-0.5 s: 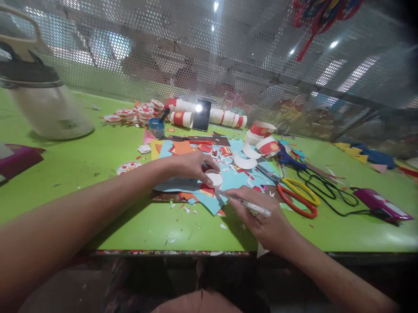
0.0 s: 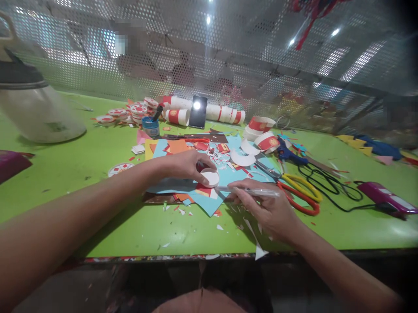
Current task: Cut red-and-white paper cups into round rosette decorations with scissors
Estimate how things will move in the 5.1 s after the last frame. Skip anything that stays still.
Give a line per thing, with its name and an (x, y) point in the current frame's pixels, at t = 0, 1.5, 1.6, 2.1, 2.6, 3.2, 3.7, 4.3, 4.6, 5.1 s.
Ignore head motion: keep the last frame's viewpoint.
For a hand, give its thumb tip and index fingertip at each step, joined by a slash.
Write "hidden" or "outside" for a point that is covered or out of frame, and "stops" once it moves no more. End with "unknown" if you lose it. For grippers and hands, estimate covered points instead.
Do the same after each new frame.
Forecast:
white pen: (248, 191) (245, 180) (244, 180) (234, 189) (215, 191) (230, 191) (284, 177) (241, 184) (249, 189) (249, 189)
white round paper disc: (210, 178) (210, 179) (210, 179) (209, 178) (208, 179) (209, 178) (214, 174) (187, 167) hidden hidden
red-and-white paper cup piece: (204, 190) (204, 190) (204, 190) (204, 190) (204, 190) (204, 190) (204, 190) (204, 190) (204, 190) (217, 174)
left hand: (210, 185)/(214, 174) (208, 185)/(215, 174) (208, 185)/(215, 174) (208, 186)/(215, 174) (207, 185)/(215, 175) (209, 186)/(214, 175) (213, 183)/(221, 167) (184, 173)/(198, 164) (202, 176)/(199, 180) (223, 176)/(219, 181)
right hand: (236, 192)/(227, 193) (234, 178)/(229, 186) (233, 178)/(228, 185) (228, 184)/(223, 191) (212, 186)/(209, 196) (229, 184)/(224, 191) (260, 176)/(250, 170) (248, 180)/(229, 167) (225, 170)/(217, 164) (236, 150)/(227, 147)

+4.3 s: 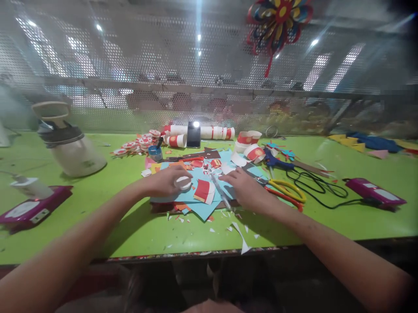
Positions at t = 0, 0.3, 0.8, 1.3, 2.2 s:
red-and-white paper cup piece: (204, 191) (204, 191) (206, 186) (214, 184) (210, 184)
left hand: (181, 189)/(193, 180) (195, 189)/(194, 193) (206, 187)/(205, 191) (214, 185)/(206, 185) (204, 172)/(198, 178)
right hand: (234, 188)/(218, 179) (214, 183)/(209, 177) (217, 166)/(213, 164) (225, 173)/(220, 160) (222, 173)/(216, 172)

